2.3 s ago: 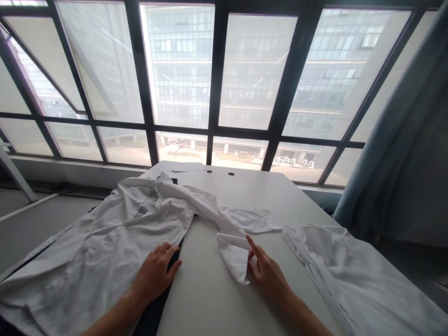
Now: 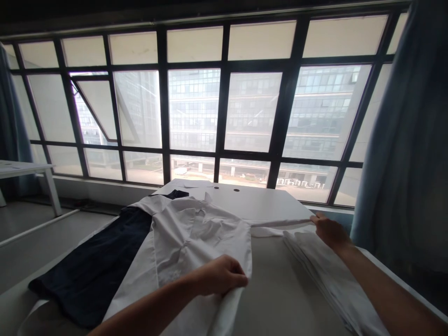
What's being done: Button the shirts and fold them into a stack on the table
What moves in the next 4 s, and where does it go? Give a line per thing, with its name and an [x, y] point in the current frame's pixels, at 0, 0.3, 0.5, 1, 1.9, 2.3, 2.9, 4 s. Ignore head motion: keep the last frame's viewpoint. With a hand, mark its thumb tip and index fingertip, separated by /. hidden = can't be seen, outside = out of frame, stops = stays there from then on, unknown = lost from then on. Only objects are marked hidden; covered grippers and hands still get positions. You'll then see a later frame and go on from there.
white long-sleeved button-up shirt: [190, 245] [219, 257] [226, 274] [217, 292] [228, 285] [224, 289] [222, 299] [221, 315]
left hand: [249, 286]/[245, 290] [294, 315]/[289, 308] [248, 305]/[250, 306] [192, 295]/[178, 310] [187, 293]/[177, 298] [166, 311]/[162, 301] outside outside
right hand: [320, 222]/[313, 224] [328, 224]/[323, 221] [288, 255]/[284, 246] [264, 306]/[262, 283] [278, 294]/[276, 277] [278, 300]/[276, 282] outside outside

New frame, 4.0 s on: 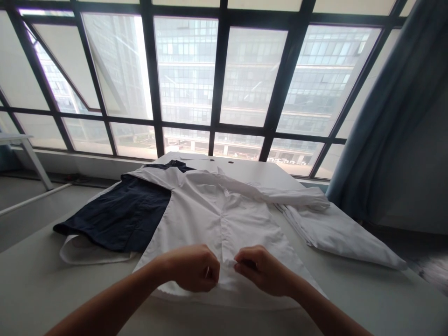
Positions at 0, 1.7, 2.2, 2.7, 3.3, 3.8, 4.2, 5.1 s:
left hand: [207, 284]/[213, 293] [181, 193]/[183, 192] unknown
right hand: [233, 272]/[237, 278] [332, 184]/[337, 180] [280, 194]/[279, 190] [252, 203]/[255, 198] [224, 197]/[225, 200] [223, 193]/[223, 194] [220, 194]/[222, 196] [223, 197]/[222, 198]

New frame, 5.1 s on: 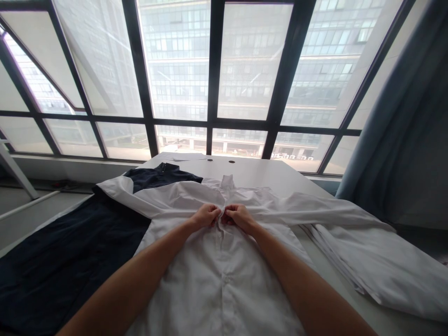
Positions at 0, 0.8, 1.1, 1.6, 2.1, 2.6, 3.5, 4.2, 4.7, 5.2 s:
left hand: [225, 211]/[218, 218] [219, 212]/[219, 214] [215, 214]/[218, 214] [218, 214]/[220, 214] [222, 214]/[220, 221] [230, 211]/[223, 218] [229, 210]/[223, 219] [228, 208]/[222, 217] [223, 209]/[223, 213] [218, 221]/[217, 223]

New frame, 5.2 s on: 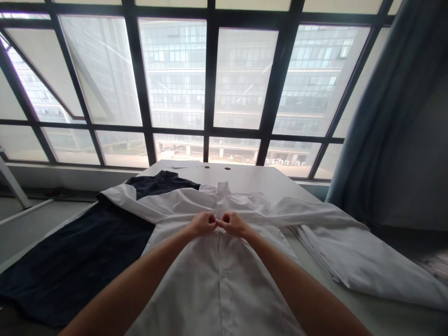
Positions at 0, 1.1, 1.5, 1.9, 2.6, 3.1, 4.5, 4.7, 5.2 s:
white long-sleeved button-up shirt: [220, 265] [221, 269] [220, 265] [219, 263] [219, 265] [218, 266] [231, 333] [228, 310] [223, 278]
left hand: [215, 224]/[214, 227] [226, 235]/[217, 241] [226, 233]/[217, 241] [226, 234]/[217, 242] [225, 233]/[216, 239] [223, 235]/[216, 239] [221, 273]/[224, 261] [209, 230]/[210, 227] [206, 204]/[209, 199]
right hand: [217, 223]/[222, 227] [221, 235]/[224, 241] [223, 235]/[223, 241] [218, 236]/[223, 240] [221, 235]/[223, 240] [223, 236]/[223, 241] [230, 268]/[230, 262] [229, 232]/[228, 223] [230, 207]/[226, 205]

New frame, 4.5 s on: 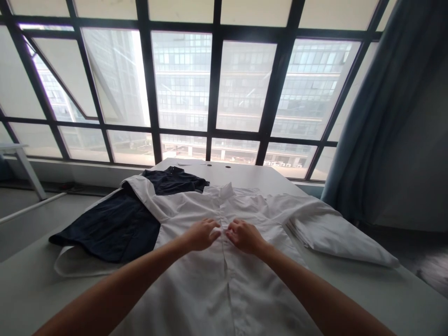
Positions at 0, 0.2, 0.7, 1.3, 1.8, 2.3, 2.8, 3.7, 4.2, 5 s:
white long-sleeved button-up shirt: [227, 278] [225, 264] [222, 248] [223, 257] [223, 250] [223, 250] [224, 258] [223, 255] stops
left hand: [221, 235]/[223, 230] [212, 210]/[212, 209] [209, 193]/[212, 189] [209, 197]/[206, 201] [208, 196]/[208, 198] [213, 200]/[211, 199] [213, 201]/[212, 199] [212, 198]/[213, 196] [210, 198]/[211, 199] [214, 200]/[213, 201]
right hand: [227, 234]/[228, 231] [228, 212]/[227, 206] [229, 195]/[225, 194] [230, 204]/[233, 212] [234, 198]/[234, 194] [235, 198]/[232, 201] [236, 199]/[234, 202] [240, 193]/[241, 194] [242, 192]/[242, 192] [237, 195]/[235, 200]

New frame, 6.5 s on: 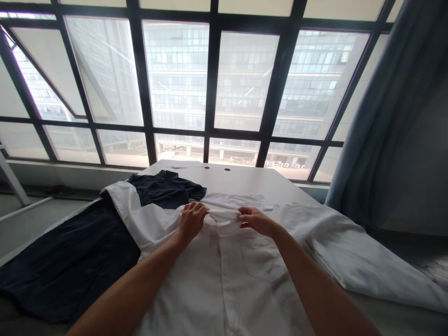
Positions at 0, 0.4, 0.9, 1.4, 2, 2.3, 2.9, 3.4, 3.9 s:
white long-sleeved button-up shirt: [224, 294] [222, 293] [222, 291] [222, 293] [223, 292] [223, 292] [221, 290] [221, 287] [226, 261]
left hand: [209, 211]/[209, 212] [206, 210]/[207, 212] [227, 225]/[227, 216] [224, 228]/[223, 229] [222, 227]/[224, 223] [205, 209]/[207, 197] [195, 204]/[194, 206] [188, 200]/[185, 200] [189, 175]/[183, 176]
right hand: [237, 220]/[237, 216] [239, 225]/[236, 217] [235, 217]/[236, 205] [233, 210]/[235, 208] [240, 205]/[238, 208] [248, 199]/[246, 202] [255, 214]/[252, 207] [264, 212]/[265, 207] [266, 186]/[268, 185]

